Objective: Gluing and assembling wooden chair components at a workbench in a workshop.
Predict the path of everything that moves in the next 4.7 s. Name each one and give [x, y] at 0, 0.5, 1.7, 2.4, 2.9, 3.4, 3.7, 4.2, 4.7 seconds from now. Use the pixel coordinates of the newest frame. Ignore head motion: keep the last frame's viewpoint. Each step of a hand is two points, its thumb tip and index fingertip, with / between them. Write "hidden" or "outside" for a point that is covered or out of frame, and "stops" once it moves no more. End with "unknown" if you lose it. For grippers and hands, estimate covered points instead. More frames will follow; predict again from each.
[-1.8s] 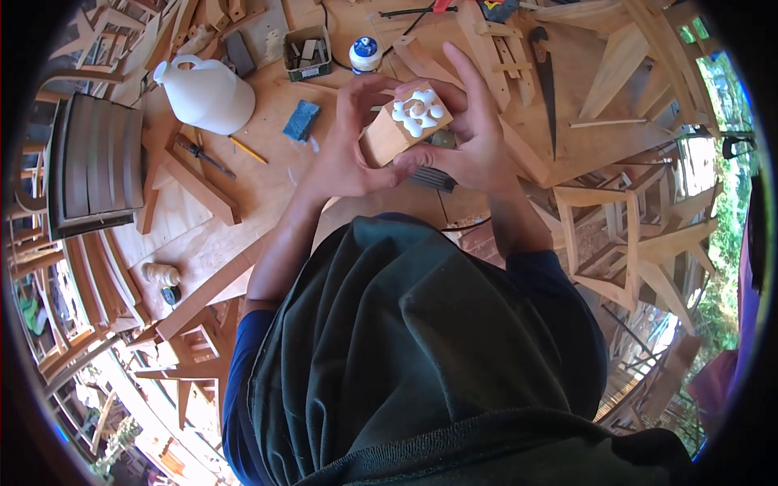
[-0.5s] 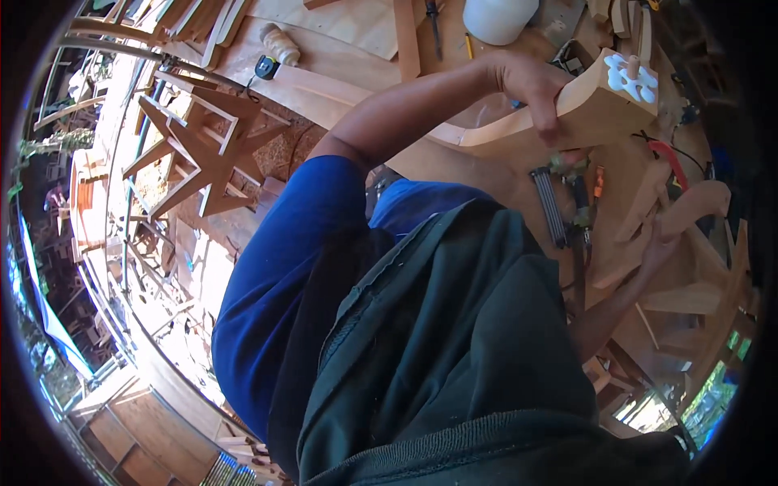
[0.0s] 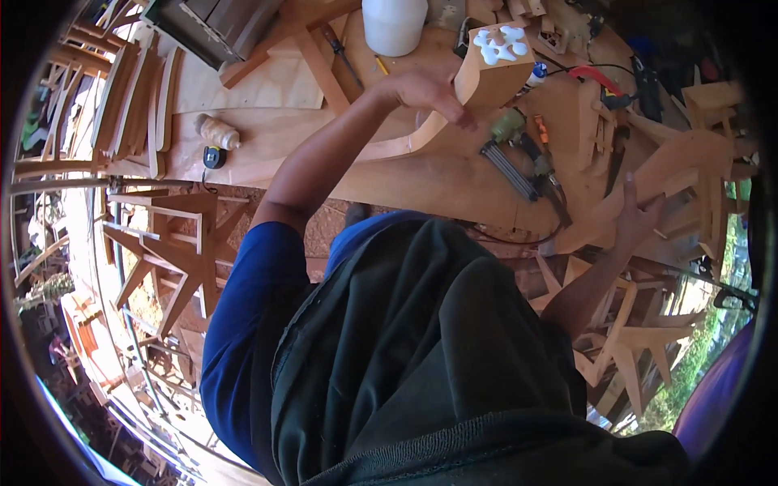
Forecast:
long curved wooden piece with dowel: [435, 122] [414, 140] stops
curved wooden piece with drilled hole: [638, 188] [568, 237] [448, 225] [437, 227] [421, 232] [414, 243] [412, 244] stops
wood glue bottle with blue cap: [532, 77] [532, 77] [557, 76] [677, 245] [630, 221] [614, 236] [616, 226] [609, 218] [610, 207]
left hand: [468, 131]/[492, 106] [478, 265]/[512, 189] [480, 209]/[479, 179] [487, 218]/[504, 207] [476, 227]/[490, 218] [469, 242]/[487, 222] [464, 241]/[489, 222] [464, 238]/[486, 221] [464, 240]/[482, 218]
right hand: [629, 173]/[647, 177] [499, 219]/[537, 213] [575, 69]/[560, 59] unknown

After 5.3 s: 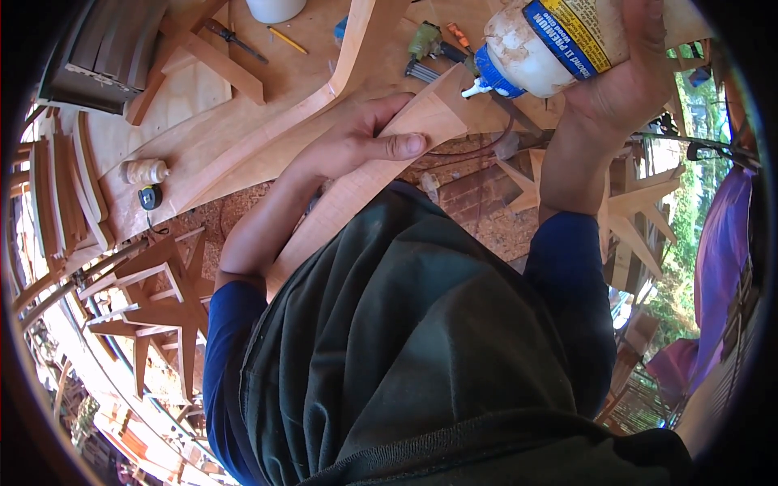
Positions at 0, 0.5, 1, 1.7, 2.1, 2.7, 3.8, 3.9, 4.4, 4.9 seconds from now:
long curved wooden piece with dowel: [334, 89] [334, 89] [334, 89] [334, 89] [334, 89] [334, 89] [354, 112] [351, 116] [308, 136] [266, 160]
curved wooden piece with drilled hole: [368, 180] [369, 179] [376, 167] [446, 113] [467, 103] [533, 73] [584, 235] [578, 249] [561, 195] [523, 137]
wood glue bottle with blue cap: [569, 36] [562, 36] [591, 34] [509, 49] [486, 23] [510, 27] stops
left hand: [424, 146]/[437, 126] [423, 146]/[438, 126] [413, 139]/[431, 123] [441, 105]/[452, 92] [461, 102]/[461, 57] [561, 85]/[548, 19] [497, 148]/[514, 123] [486, 154]/[508, 137] [444, 148]/[458, 131] [390, 139]/[401, 117]

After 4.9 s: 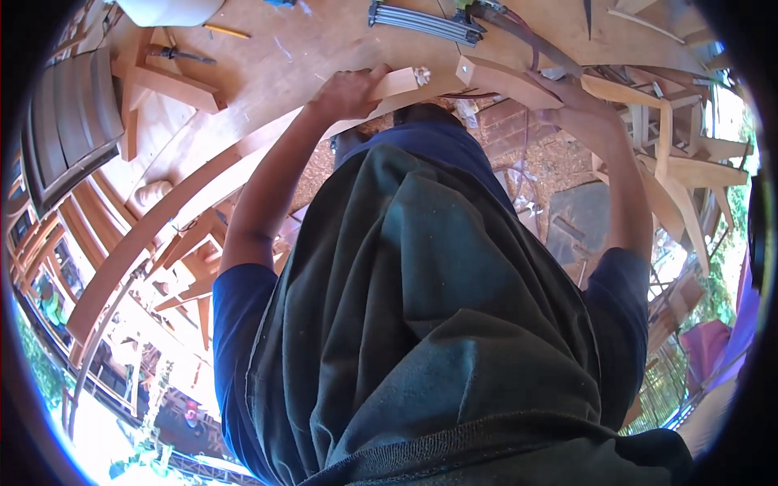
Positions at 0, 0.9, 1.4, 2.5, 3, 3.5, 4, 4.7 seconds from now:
long curved wooden piece with dowel: [265, 136] [154, 240] [117, 250] [136, 230] [150, 216] [189, 215] [210, 212] [222, 131]
curved wooden piece with drilled hole: [541, 97] [421, 24] [270, 32] [268, 92] [268, 83] stops
green pneumatic nail gun: [432, 17] [432, 17] [432, 17] [432, 17] [432, 17] outside [606, 22] outside
left hand: [376, 99]/[384, 71] [228, 113]/[191, 59] unknown
right hand: [547, 116]/[535, 74] [419, 2]/outside outside [269, 67]/[294, 49] [396, 31]/[404, 0] outside [613, 32]/[625, 33] [537, 7]/outside

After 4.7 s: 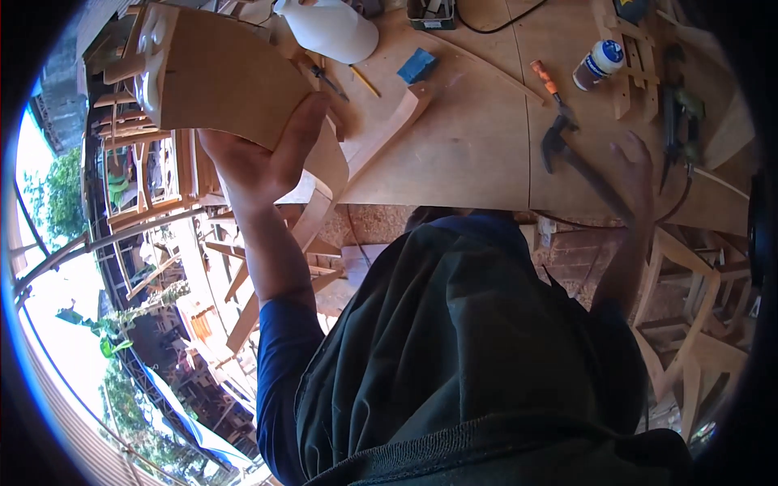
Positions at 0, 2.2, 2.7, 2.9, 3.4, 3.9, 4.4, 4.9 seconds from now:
long curved wooden piece with dowel: [326, 170] hidden [564, 185] [553, 186] [530, 160] [527, 154] [521, 131] [513, 107]
curved wooden piece with drilled hole: [383, 134] [380, 140] [354, 151] [339, 158] [337, 170] [340, 171] [347, 162] [356, 154]
left hand: [303, 102]/[260, 55] [414, 133]/[408, 93] [401, 130]/[410, 102] [382, 137]/[390, 109] [383, 142]/[387, 114] [385, 143]/[388, 115] [387, 126]/[387, 99] [390, 120]/[389, 91]

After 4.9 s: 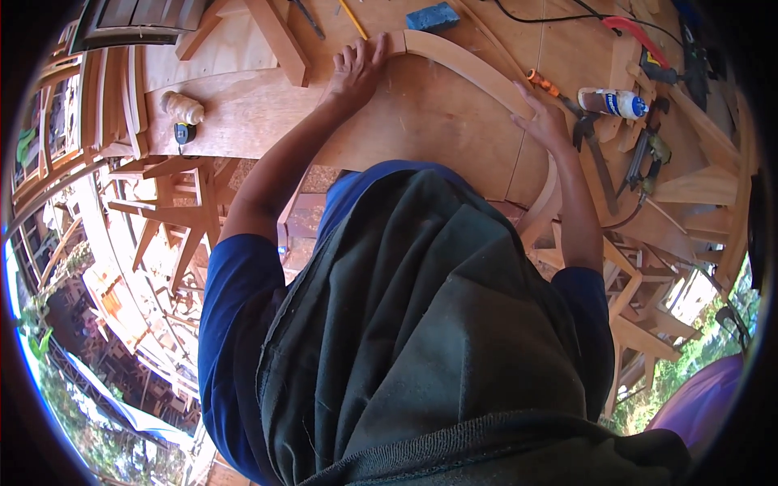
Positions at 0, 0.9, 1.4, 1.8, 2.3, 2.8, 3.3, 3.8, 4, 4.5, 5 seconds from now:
long curved wooden piece with dowel: [513, 97] [508, 90] [486, 72] [478, 67] [477, 71] [474, 71] [473, 72] [471, 69] [497, 77] stops
curved wooden piece with drilled hole: [319, 103] [345, 89] [338, 106] [330, 123] [325, 130] [322, 132] [319, 131] [383, 53] stops
left hand: [367, 70]/[378, 37] [379, 64]/[383, 34] [391, 54]/[375, 26] [388, 57]/[377, 33] [388, 62]/[377, 34] [386, 62]/[379, 35] [386, 63]/[379, 36] [387, 63]/[379, 35] [387, 64]/[380, 35] [387, 63]/[381, 36] [375, 66]/[374, 36]
right hand: [514, 120]/[515, 81] [510, 112]/[512, 75] [477, 88]/[483, 52] [468, 80]/[467, 46] [470, 84]/[466, 50] [471, 85]/[465, 50] [471, 86]/[465, 51] [461, 79]/[458, 44] [433, 68]/[432, 35] [426, 63]/[427, 35] [428, 60]/[429, 37]

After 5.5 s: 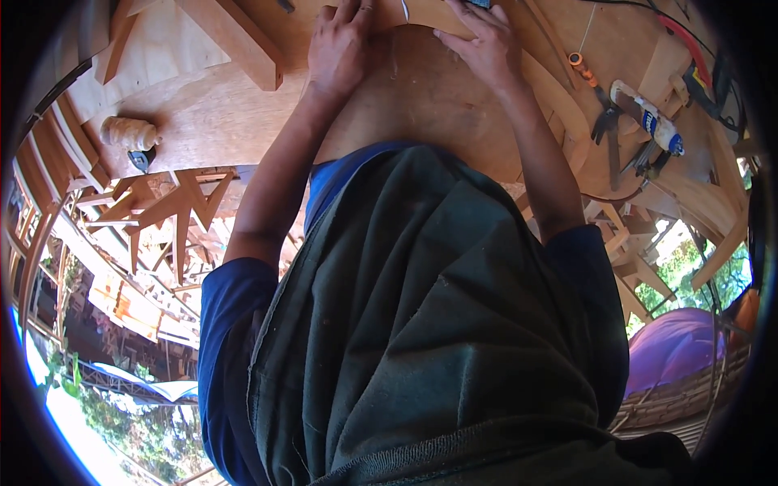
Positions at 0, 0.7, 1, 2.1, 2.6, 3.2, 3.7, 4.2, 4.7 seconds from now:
blue sponge: [479, 4] [479, 4] [479, 4] [479, 4] [479, 4] [479, 4] [449, 3] [407, 15] [387, 26]
right hand: [444, 32]/[450, 1] [442, 32]/[448, 2] [444, 35]/[449, 2] [441, 31]/outside [443, 30]/outside [436, 22]/outside outside outside [410, 23]/[408, 0]

